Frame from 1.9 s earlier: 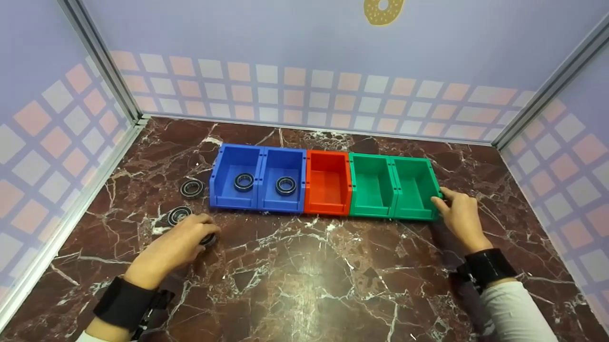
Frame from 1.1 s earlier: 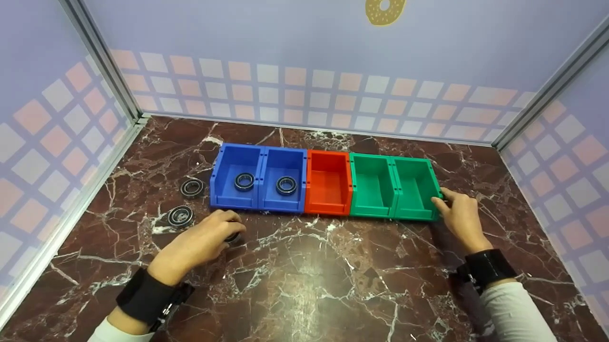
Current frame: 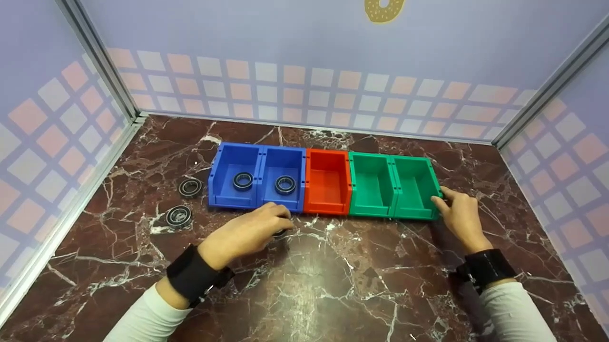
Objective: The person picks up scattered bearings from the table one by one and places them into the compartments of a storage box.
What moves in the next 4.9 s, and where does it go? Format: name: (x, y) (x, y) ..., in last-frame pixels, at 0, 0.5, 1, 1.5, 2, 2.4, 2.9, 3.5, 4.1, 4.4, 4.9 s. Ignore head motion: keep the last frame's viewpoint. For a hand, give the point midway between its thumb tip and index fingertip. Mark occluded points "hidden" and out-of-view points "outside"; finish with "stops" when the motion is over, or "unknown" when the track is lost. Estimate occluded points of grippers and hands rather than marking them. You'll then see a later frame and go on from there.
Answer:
black and silver ball bearing: (280, 231) (297, 226) (308, 220) (319, 210) (328, 197) (332, 188) (330, 180) (329, 174) (330, 175) (330, 176) (330, 180)
left hand: (279, 229) (298, 221) (308, 216) (316, 207) (329, 198) (333, 188) (328, 180) (329, 176) (330, 177) (330, 178) (329, 182)

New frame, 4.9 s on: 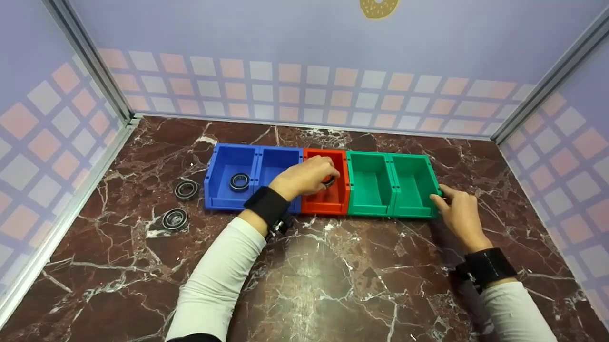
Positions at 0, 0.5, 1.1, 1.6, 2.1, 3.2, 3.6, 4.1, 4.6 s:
left hand: (326, 182) (326, 185) (325, 187) (325, 189) (324, 190) (324, 189) (326, 184) (284, 172) (225, 183)

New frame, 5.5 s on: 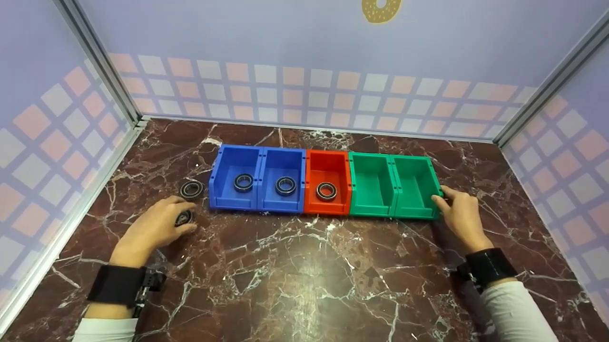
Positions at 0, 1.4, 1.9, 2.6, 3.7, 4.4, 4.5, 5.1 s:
black and silver ball bearing: (181, 218) (182, 220) (184, 219) (200, 218) (238, 220) (269, 223) (272, 224) (297, 228)
left hand: (194, 211) (188, 216) (188, 217) (206, 216) (242, 219) (270, 225) (273, 225) (296, 230)

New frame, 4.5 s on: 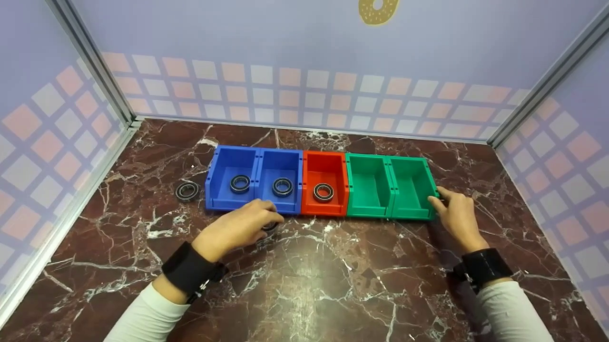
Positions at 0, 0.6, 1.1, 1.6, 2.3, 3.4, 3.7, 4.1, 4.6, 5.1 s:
black and silver ball bearing: (269, 225) (295, 230) (317, 236) (336, 240) (352, 239) (374, 202) (376, 189) (377, 179) (378, 172) (375, 173)
left hand: (270, 227) (293, 232) (318, 234) (338, 238) (354, 236) (374, 204) (376, 193) (377, 184) (379, 176) (375, 175)

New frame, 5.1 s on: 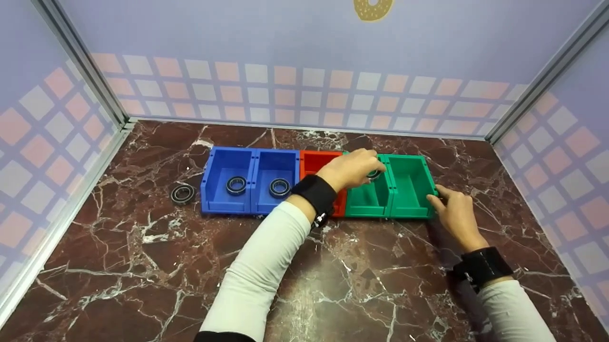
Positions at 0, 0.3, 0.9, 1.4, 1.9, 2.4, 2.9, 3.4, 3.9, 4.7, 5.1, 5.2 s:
black and silver ball bearing: (373, 173) (370, 175) (369, 181) (369, 187) (368, 192) hidden hidden hidden (364, 192) stops
left hand: (374, 175) (371, 177) (368, 183) (366, 186) (363, 188) (363, 190) (364, 190) (365, 190) (371, 181) (283, 157) (239, 167) (221, 169)

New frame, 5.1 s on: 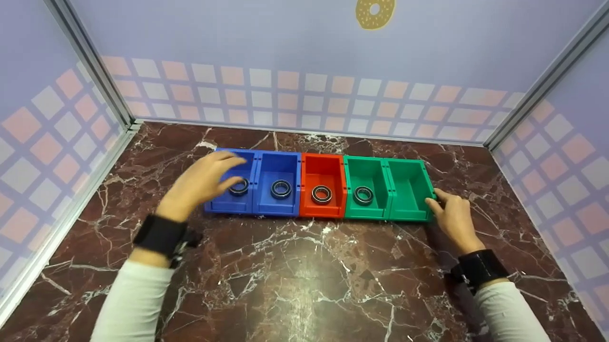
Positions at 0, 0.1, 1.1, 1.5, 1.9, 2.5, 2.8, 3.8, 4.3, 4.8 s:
black and silver ball bearing: (186, 193) (186, 193) (186, 194) (187, 195) (189, 195) (188, 194) (188, 194) (190, 212) (206, 223) (231, 229)
left hand: (242, 167) (224, 170) (192, 188) (194, 190) (193, 190) (193, 190) (193, 190) (196, 209) (214, 221) (237, 228)

